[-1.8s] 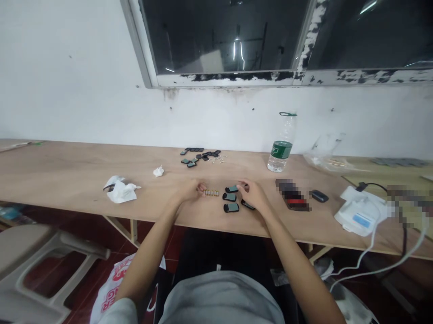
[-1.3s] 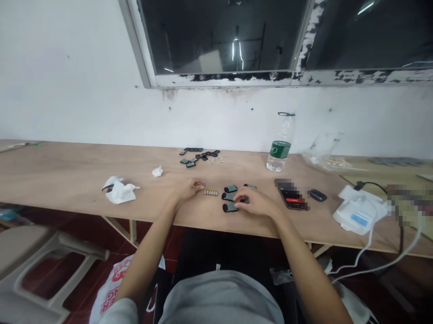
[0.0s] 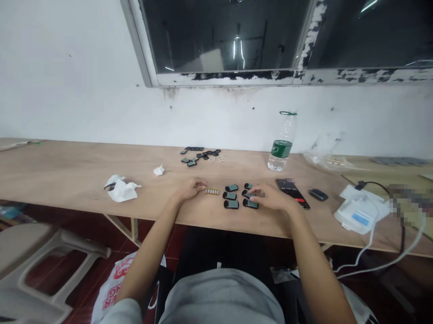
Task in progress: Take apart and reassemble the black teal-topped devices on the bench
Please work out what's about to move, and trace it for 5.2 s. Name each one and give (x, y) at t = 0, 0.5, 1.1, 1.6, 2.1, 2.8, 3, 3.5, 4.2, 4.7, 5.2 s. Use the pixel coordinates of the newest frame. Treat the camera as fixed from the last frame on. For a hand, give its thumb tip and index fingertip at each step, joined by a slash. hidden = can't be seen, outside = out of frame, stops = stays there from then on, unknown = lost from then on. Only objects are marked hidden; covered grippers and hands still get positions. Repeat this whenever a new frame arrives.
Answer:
black teal-topped device: (248, 186) (248, 186) (248, 188) (249, 188) (256, 188) (259, 185) (254, 181) (235, 186) (235, 189) (250, 181) (248, 183)
small gold battery: (206, 191) (206, 191) (206, 191) (206, 191) (207, 191) (205, 191) (207, 188) (225, 185) (228, 189) (245, 181) (244, 183)
left hand: (206, 187)/(207, 186) (205, 187)/(207, 186) (204, 185)/(206, 186) (204, 185)/(207, 186) (207, 194)/(207, 186) (206, 192)/(206, 189) (209, 189)/(208, 186) (228, 189)/(230, 184) (232, 192)/(225, 189) (227, 187)/(224, 181) (216, 186)/(213, 183)
right hand: (252, 199)/(248, 196) (252, 193)/(245, 193) (256, 189)/(249, 184) (257, 188)/(249, 185) (260, 189)/(257, 187) (259, 187)/(258, 184) (257, 183)/(255, 180) (237, 185)/(238, 182) (235, 188)/(235, 185) (251, 180)/(253, 177) unknown

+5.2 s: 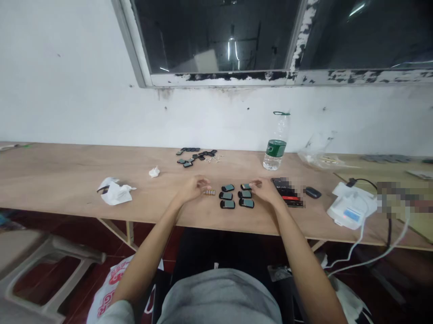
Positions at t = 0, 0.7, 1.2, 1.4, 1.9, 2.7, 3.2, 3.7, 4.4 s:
black teal-topped device: (244, 194) (245, 194) (244, 194) (245, 192) (234, 184) (230, 188) (238, 183) (243, 192) (244, 192)
small gold battery: (205, 192) (205, 192) (205, 192) (204, 187) (222, 184) (224, 188) (234, 183) (239, 192) (240, 192)
left hand: (212, 187)/(209, 184) (204, 194)/(206, 188) (204, 194)/(205, 190) (205, 187)/(205, 184) (222, 186)/(226, 180) (227, 191)/(224, 190) (218, 185)/(218, 181) (213, 194)/(208, 189) (208, 195)/(206, 191)

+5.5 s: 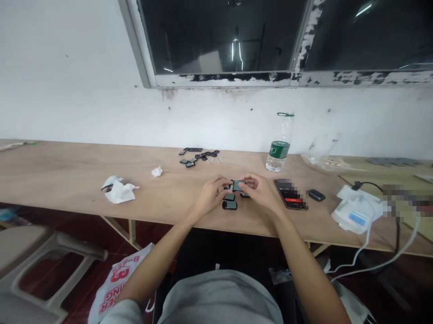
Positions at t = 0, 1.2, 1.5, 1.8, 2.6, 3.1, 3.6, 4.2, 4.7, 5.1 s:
black teal-topped device: (238, 185) (247, 196) (251, 203) stops
black teal-topped device: (229, 205) (229, 205) (229, 205) (229, 205) (229, 208) (230, 210) (229, 193) (232, 187) (230, 190) (230, 199)
small gold battery: (230, 186) (243, 196) (247, 203) (246, 204) (246, 204) (246, 204) (246, 204) (246, 204) (246, 204) hidden
small gold battery: hidden hidden hidden hidden (210, 193) (209, 193) hidden hidden (225, 190) (225, 199)
left hand: (232, 190)/(234, 184) (219, 192)/(216, 181) (215, 197)/(213, 187) (214, 198)/(213, 189) (211, 197)/(209, 192) (210, 198)/(210, 194) (211, 193)/(212, 192) (227, 190)/(229, 185) (228, 193)/(226, 191) (226, 201)/(223, 194)
right hand: (237, 184)/(240, 182) (246, 196)/(247, 195) (251, 204)/(253, 200) (251, 200)/(252, 198) (230, 207)/(230, 207) (231, 214)/(232, 207) (231, 190)/(226, 187) (233, 184)/(233, 182) (232, 188)/(230, 186) (230, 197)/(229, 198)

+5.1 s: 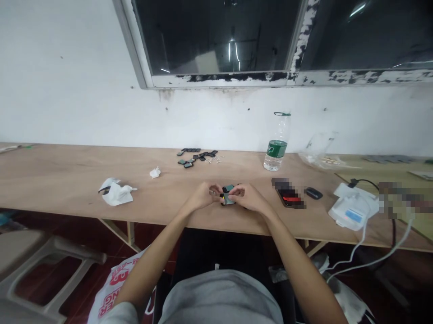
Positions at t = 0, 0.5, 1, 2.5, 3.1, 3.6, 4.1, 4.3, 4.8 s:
black teal-topped device: (226, 196) (226, 196) (226, 196) (228, 186) (227, 191) (230, 198) stops
small gold battery: (212, 193) (212, 193) (211, 192) (223, 186) (222, 191) (226, 198) stops
small gold battery: (214, 193) (214, 193) (214, 193) hidden hidden hidden (213, 191) (214, 190) (219, 184)
left hand: (224, 201)/(222, 194) (213, 192)/(211, 192) (214, 196)/(214, 192) (222, 187)/(225, 187) (224, 195)/(222, 195) (215, 194)/(216, 192) (214, 195)/(214, 192) (214, 195)/(214, 192) (220, 186)/(222, 182)
right hand: (229, 197)/(228, 197) (232, 200)/(232, 201) (230, 195)/(231, 196) (228, 184)/(230, 183) (226, 190)/(227, 188) (231, 194)/(230, 197) (232, 186)/(227, 186) (230, 187)/(229, 188) (229, 182)/(229, 181)

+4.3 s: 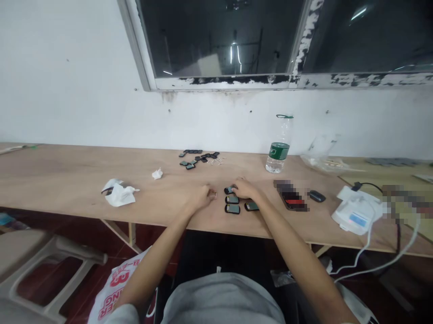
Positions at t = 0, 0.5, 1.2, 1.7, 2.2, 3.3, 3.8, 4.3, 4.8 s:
small gold battery: (216, 191) (221, 186) (226, 190) stops
left hand: (216, 197)/(216, 194) (222, 188)/(224, 184) (228, 192)/(227, 191) (226, 194)/(228, 185) (234, 214)/(238, 208) (232, 208)/(235, 203) (235, 204)/(234, 198) (228, 195)/(230, 194) (218, 189)/(214, 199)
right hand: (232, 189)/(230, 190) (231, 183)/(231, 183) (231, 188)/(230, 188) (233, 186)/(234, 183) (232, 187)/(231, 188) (246, 199)/(245, 203) (250, 199)/(251, 205) (257, 191)/(258, 197) (256, 190)/(262, 199)

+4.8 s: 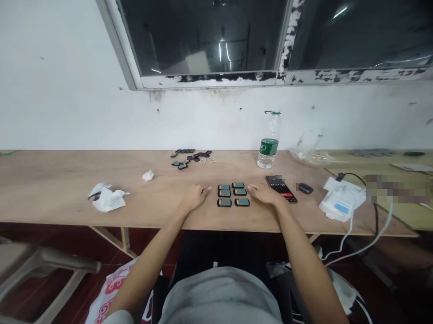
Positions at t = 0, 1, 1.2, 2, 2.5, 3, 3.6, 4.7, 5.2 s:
black teal-topped device: (240, 192) (240, 191) (238, 186) (227, 187) (228, 186) (238, 187) (239, 191) hidden hidden
black teal-topped device: (242, 202) (242, 202) (242, 202) (242, 202) (242, 202) (242, 202) (242, 202) (232, 191) (232, 190)
left hand: (211, 188)/(207, 198) (214, 188)/(208, 196) (217, 188)/(217, 190) (214, 192)/(225, 181) (219, 191)/(226, 182) (208, 185)/(211, 186) (207, 193)/(211, 191) (223, 192)/(230, 187) (217, 192)/(230, 187)
right hand: (248, 187)/(254, 195) (243, 191)/(243, 186) (243, 186)/(240, 184) (228, 186)/(229, 184) (228, 185)/(230, 183) (242, 185)/(241, 185) (244, 189)/(243, 191) (231, 191)/(228, 188) (230, 190)/(226, 187)

